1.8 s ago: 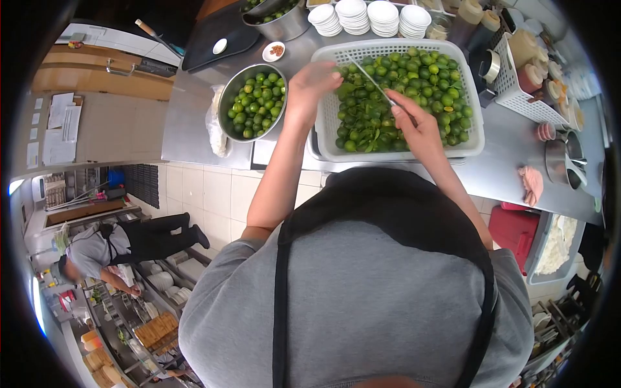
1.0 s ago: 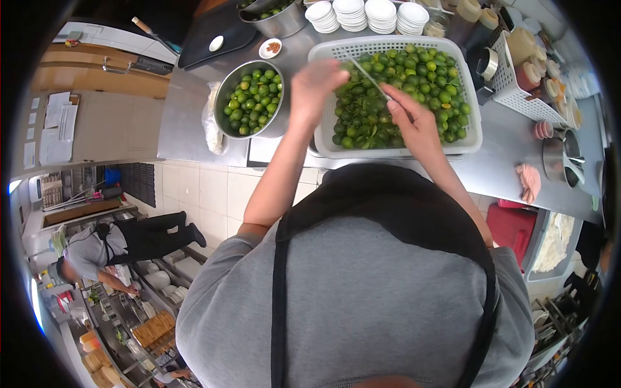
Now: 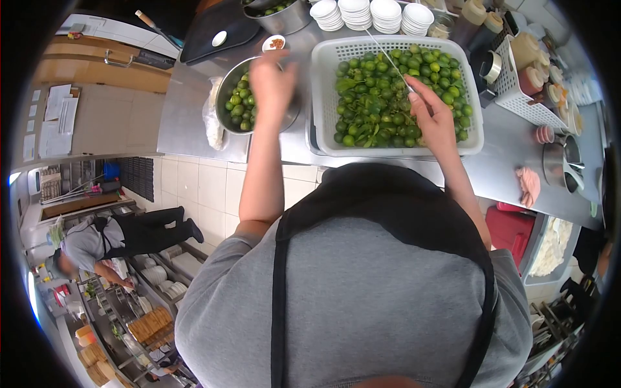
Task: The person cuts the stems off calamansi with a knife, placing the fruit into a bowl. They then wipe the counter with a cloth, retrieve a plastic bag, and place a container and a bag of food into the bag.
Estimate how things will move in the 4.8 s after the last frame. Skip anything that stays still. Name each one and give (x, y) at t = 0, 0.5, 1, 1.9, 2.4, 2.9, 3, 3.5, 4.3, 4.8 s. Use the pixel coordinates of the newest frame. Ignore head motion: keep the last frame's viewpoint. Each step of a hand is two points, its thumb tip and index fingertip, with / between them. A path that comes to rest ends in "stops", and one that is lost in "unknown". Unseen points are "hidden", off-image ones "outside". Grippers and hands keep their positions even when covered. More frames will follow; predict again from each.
small kitchen knife: (401, 76) (405, 74) (382, 81) (380, 84) (397, 81) (380, 84) (377, 87) (392, 74) (375, 91) (386, 86)
green calamansi: hidden (368, 56) (348, 61) (343, 52) hidden hidden hidden hidden hidden hidden
green calamansi: hidden hidden hidden hidden hidden (348, 66) (349, 65) (379, 81) (298, 51) hidden
left hand: (292, 62)/(287, 51) (366, 58)/(365, 48) (340, 61)/(341, 52) (331, 48)/(338, 45) (371, 80)/(375, 71) (339, 62)/(340, 56) (341, 62)/(342, 56) (377, 79)/(374, 69) (293, 52)/(292, 47) (349, 84)/(347, 82)
right hand: (410, 96)/(406, 80) (415, 96)/(413, 79) (397, 102)/(391, 85) (397, 101)/(392, 86) (409, 100)/(406, 84) (396, 104)/(391, 88) (393, 105)/(387, 89) (402, 98)/(398, 83) (392, 104)/(386, 88) (399, 103)/(395, 87)

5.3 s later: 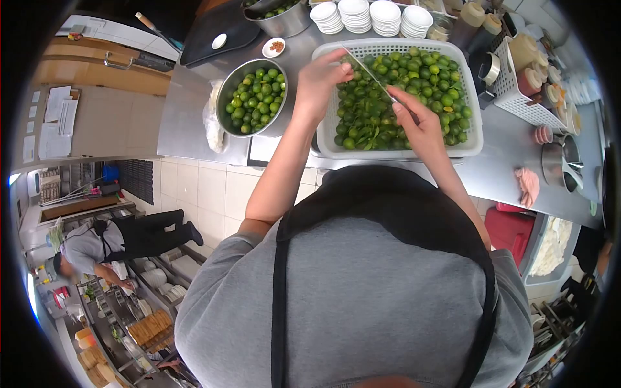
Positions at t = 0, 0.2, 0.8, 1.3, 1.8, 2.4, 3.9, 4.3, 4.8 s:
small kitchen knife: (380, 86) (379, 87) (391, 79) (379, 81) (391, 86) (395, 82) (372, 84) (382, 87) (396, 82)
green calamansi: (346, 60) (347, 60) (372, 72) (366, 72) (260, 73) hidden hidden hidden hidden
left hand: (348, 65)/(345, 50) (345, 60)/(342, 50) (373, 81)/(369, 67) (364, 76)/(361, 65) (274, 66)/(266, 58) (353, 71)/(354, 61) (336, 60)/(341, 57) (301, 72)/(303, 64) (348, 75)/(352, 63)

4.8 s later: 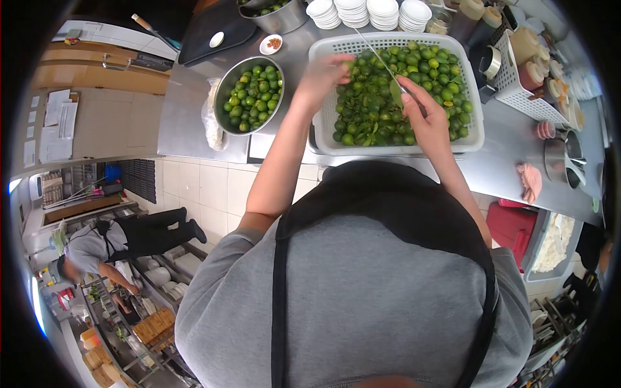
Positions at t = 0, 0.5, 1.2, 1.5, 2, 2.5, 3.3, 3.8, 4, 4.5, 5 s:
small kitchen knife: (393, 77) (373, 85) (375, 80) (376, 82) (381, 82) (389, 79) (374, 87) (392, 71) (372, 87) (371, 85) (381, 81)
green calamansi: (347, 65) (341, 57) (347, 55) (340, 50) hidden hidden hidden hidden hidden hidden hidden
green calamansi: hidden hidden hidden hidden hidden (342, 69) (341, 61) (377, 82) (337, 52) (338, 61) hidden
left hand: (345, 70)/(349, 58) (340, 57)/(338, 51) (347, 59)/(343, 49) (333, 55)/(331, 47) (344, 103)/(342, 101) (339, 74)/(340, 67) (338, 63)/(336, 53) (377, 90)/(371, 75) (337, 58)/(333, 49) (329, 61)/(328, 52) (336, 97)/(335, 93)
right hand: (403, 96)/(399, 81) (388, 102)/(383, 84) (392, 98)/(387, 83) (391, 97)/(386, 81) (396, 100)/(391, 85) (400, 99)/(396, 83) (389, 104)/(383, 86) (402, 90)/(398, 74) (391, 104)/(385, 88) (388, 100)/(382, 84) (396, 100)/(391, 84)

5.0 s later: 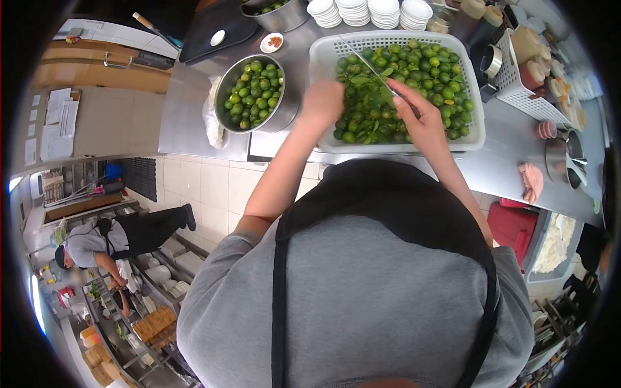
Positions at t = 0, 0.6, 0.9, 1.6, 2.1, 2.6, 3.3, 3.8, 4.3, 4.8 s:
small kitchen knife: (381, 79) (387, 77) (388, 77) (386, 79) (374, 84) (373, 87) (382, 87) (390, 83) (372, 86) (371, 85)
green calamansi: hidden (342, 80) (341, 78) (346, 65) (352, 63) (334, 51) (239, 65) hidden hidden hidden
green calamansi: hidden hidden hidden hidden hidden hidden hidden hidden (340, 68) (355, 71)
left hand: (336, 94)/(336, 91) (345, 87)/(348, 70) (344, 83)/(348, 67) (341, 65)/(342, 54) (349, 66)/(346, 57) (336, 57)/(330, 46) (247, 56)/(237, 51) (345, 85)/(345, 82) (334, 69)/(335, 62) (346, 67)/(346, 62)

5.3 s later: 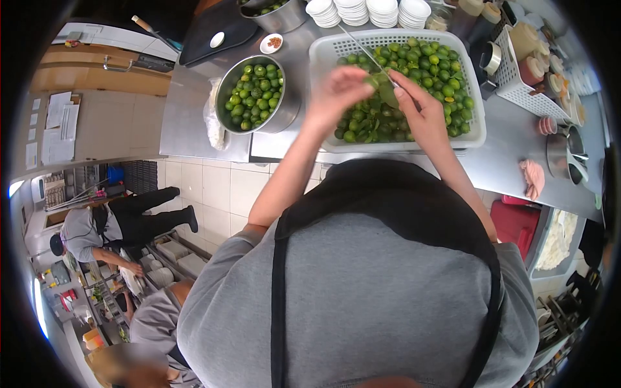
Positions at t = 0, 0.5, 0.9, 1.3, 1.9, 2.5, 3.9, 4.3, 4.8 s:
small kitchen knife: (384, 72) (370, 81) (370, 86) (385, 81) (390, 79) (372, 86) (398, 72) (412, 71) (410, 71)
green calamansi: (372, 81) (342, 58) (299, 48) hidden hidden hidden hidden hidden hidden
green calamansi: hidden hidden hidden hidden (348, 77) (340, 61) (278, 72) hidden hidden
left hand: (363, 86)/(364, 73) (339, 63)/(335, 55) (292, 52)/(290, 45) (324, 78)/(323, 76) (339, 79)/(342, 75) (340, 64)/(338, 54) (291, 70)/(285, 58) (356, 96)/(356, 92) (377, 83)/(376, 74)
right hand: (397, 91)/(392, 75) (388, 98)/(381, 83) (388, 99)/(382, 84) (398, 96)/(393, 80) (402, 95)/(398, 81) (389, 101)/(383, 87) (408, 90)/(404, 75) (420, 90)/(416, 75) (418, 90)/(414, 75)

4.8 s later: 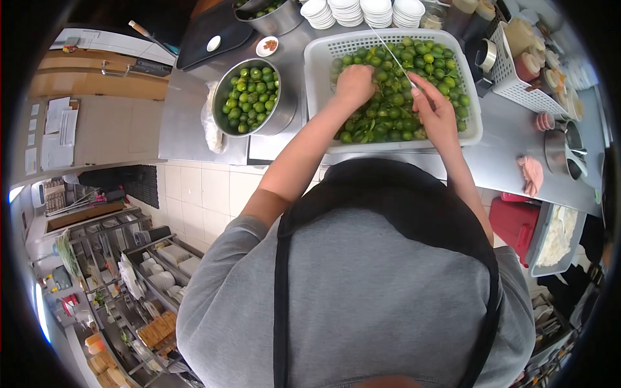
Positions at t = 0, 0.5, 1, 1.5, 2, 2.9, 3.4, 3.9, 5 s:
small kitchen knife: (404, 71) (381, 80) (377, 81) (377, 75) (394, 70) (385, 76) (371, 83) (369, 78) (387, 79)
green calamansi: hidden (345, 55) (356, 64) (357, 66) hidden hidden hidden hidden hidden
green calamansi: hidden hidden hidden hidden hidden (329, 61) (332, 59) (359, 75) hidden
left hand: (372, 83)/(371, 74) (349, 63)/(346, 48) (353, 66)/(347, 56) (354, 69)/(349, 56) (254, 67)/(246, 55) (318, 62)/(324, 49) (328, 61)/(327, 48) (356, 76)/(353, 66) (357, 61)/(355, 48)
right hand: (412, 90)/(409, 75) (396, 96)/(390, 80) (392, 97)/(386, 81) (392, 92)/(387, 77) (403, 89)/(400, 73) (397, 94)/(392, 77) (389, 101)/(383, 85) (386, 95)/(380, 80) (399, 94)/(395, 79)

